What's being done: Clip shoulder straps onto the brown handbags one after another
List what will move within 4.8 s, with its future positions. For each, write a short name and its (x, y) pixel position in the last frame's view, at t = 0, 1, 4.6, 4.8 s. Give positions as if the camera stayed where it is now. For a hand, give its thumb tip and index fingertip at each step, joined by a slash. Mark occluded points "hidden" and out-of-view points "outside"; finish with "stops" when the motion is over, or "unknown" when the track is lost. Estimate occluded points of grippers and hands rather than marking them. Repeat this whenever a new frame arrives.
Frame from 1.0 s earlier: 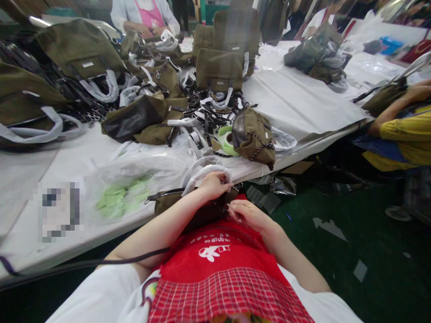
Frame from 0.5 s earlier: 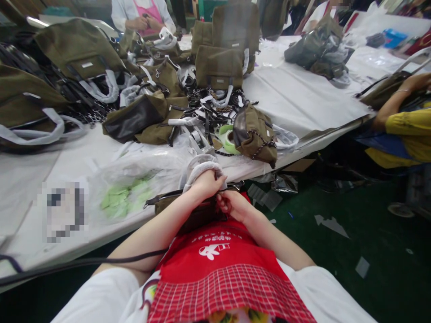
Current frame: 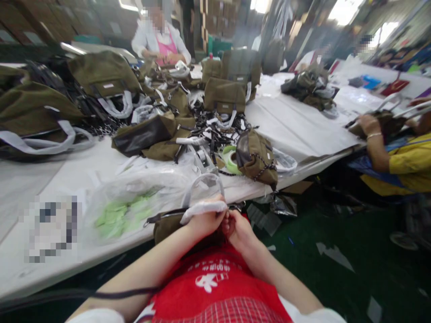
brown handbag with wrapped handles: (189, 229) (195, 232) (256, 208) (252, 207)
brown handbag with chain strap: (257, 157) (257, 157) (252, 171) (258, 159)
left hand: (224, 211)/(222, 211) (214, 209)/(210, 208) unknown
right hand: (227, 214)/(228, 220) (231, 207)/(234, 208) (303, 212)/(289, 195) (299, 209)/(287, 193)

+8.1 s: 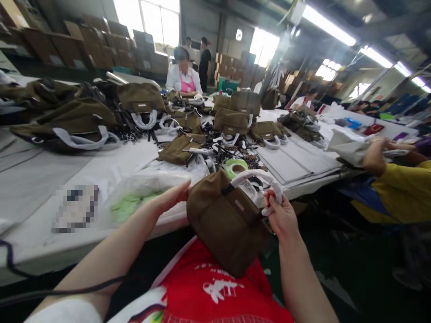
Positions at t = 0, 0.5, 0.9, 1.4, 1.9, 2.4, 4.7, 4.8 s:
brown handbag with dark leather base: (229, 220) (212, 215) (208, 222) (209, 225) (199, 231) (203, 230) hidden (174, 237)
small green sticker: hidden hidden hidden hidden hidden hidden (146, 193) (156, 199)
left hand: (192, 181)/(202, 193) (189, 186)/(191, 195) (198, 216)/(203, 217) (204, 219)/(206, 219) (193, 215)/(192, 213) (195, 218)/(194, 214) unknown
right hand: (269, 197)/(269, 194) (261, 208)/(262, 209) (235, 232)/(225, 226) (213, 236)/(207, 228) (196, 239)/(190, 239) (185, 241)/(189, 244) (146, 192)/(150, 191) (156, 194)/(159, 193)

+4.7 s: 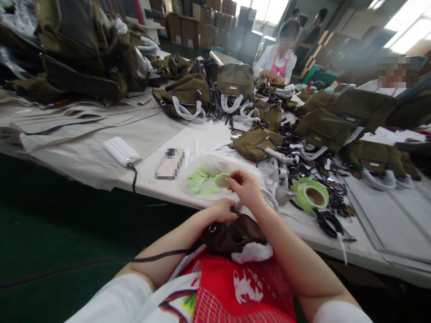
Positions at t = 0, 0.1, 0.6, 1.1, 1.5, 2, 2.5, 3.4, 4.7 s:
brown handbag with dark leather base: hidden (233, 237) (241, 234) (241, 234) (241, 234) (241, 234) (241, 234) (244, 240) (249, 246)
small green sticker: (223, 180) (232, 193) (236, 206) (238, 204) (248, 209) (251, 209) (250, 193) (288, 217) hidden
right hand: (225, 180)/(226, 180) (235, 189)/(235, 187) (241, 204)/(239, 199) (245, 208)/(245, 208) (255, 207)/(256, 208) (258, 209)/(259, 208) (255, 191)/(256, 196) (293, 215)/(283, 223) (246, 234)/(243, 234)

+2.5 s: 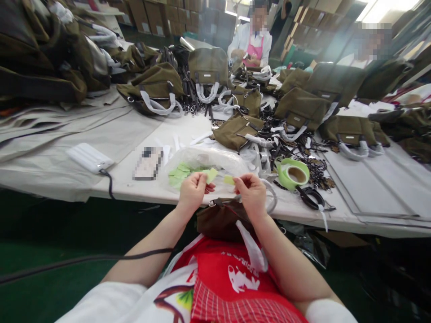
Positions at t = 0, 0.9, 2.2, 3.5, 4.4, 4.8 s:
brown handbag with dark leather base: (222, 220) (230, 226) (236, 231) (230, 229) (232, 234) (240, 234)
small green sticker: (229, 180) (266, 198) hidden hidden hidden hidden
left hand: (209, 173)/(209, 181) (243, 216)/(242, 203) (223, 235)/(228, 237) (236, 243)/(238, 248) (243, 225)/(230, 226) (245, 224)/(241, 231)
right hand: (232, 177)/(235, 182) (269, 195)/(263, 204) (233, 221)/(230, 221) unknown

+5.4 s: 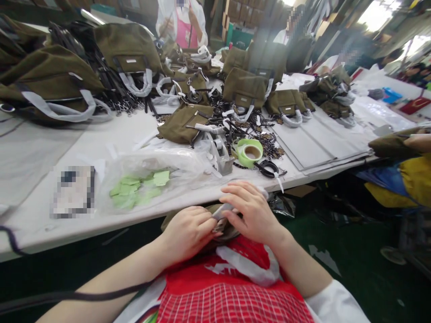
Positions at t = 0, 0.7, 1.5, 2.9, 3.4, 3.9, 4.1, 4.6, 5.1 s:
left hand: (217, 228)/(213, 229) (220, 200)/(221, 200) (220, 205)/(223, 204) (217, 202)/(220, 200) (216, 203)/(218, 201) (225, 212)/(225, 210) (220, 210)/(218, 207) (219, 213)/(218, 213) (213, 203)/(212, 208)
right hand: (225, 213)/(220, 207) (230, 189)/(228, 186) (256, 146)/(255, 147) (250, 158)/(251, 155) (240, 161)/(241, 160) (231, 170)/(236, 169) (228, 179)/(229, 169) (231, 175)/(220, 169) (224, 202)/(210, 189)

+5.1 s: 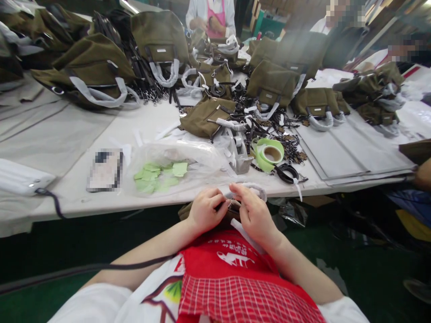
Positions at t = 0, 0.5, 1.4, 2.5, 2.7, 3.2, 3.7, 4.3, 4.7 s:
brown handbag with dark leather base: (219, 215) (215, 218) (214, 220) (215, 219) (217, 220) (212, 222) (213, 219) stops
left hand: (228, 201)/(226, 205) (225, 192)/(223, 201) (223, 193)/(222, 202) (223, 197)/(222, 202) (221, 193)/(220, 199) (218, 192)/(217, 198) (221, 193)/(219, 198) (226, 175)/(222, 182) (215, 130)/(208, 127)
right hand: (241, 202)/(228, 187) (230, 206)/(229, 215) (228, 203)/(229, 211) (228, 200)/(228, 210) (229, 198)/(228, 201) (224, 202)/(223, 207) (224, 200)/(227, 208) (231, 199)/(233, 207) (235, 200)/(236, 208)

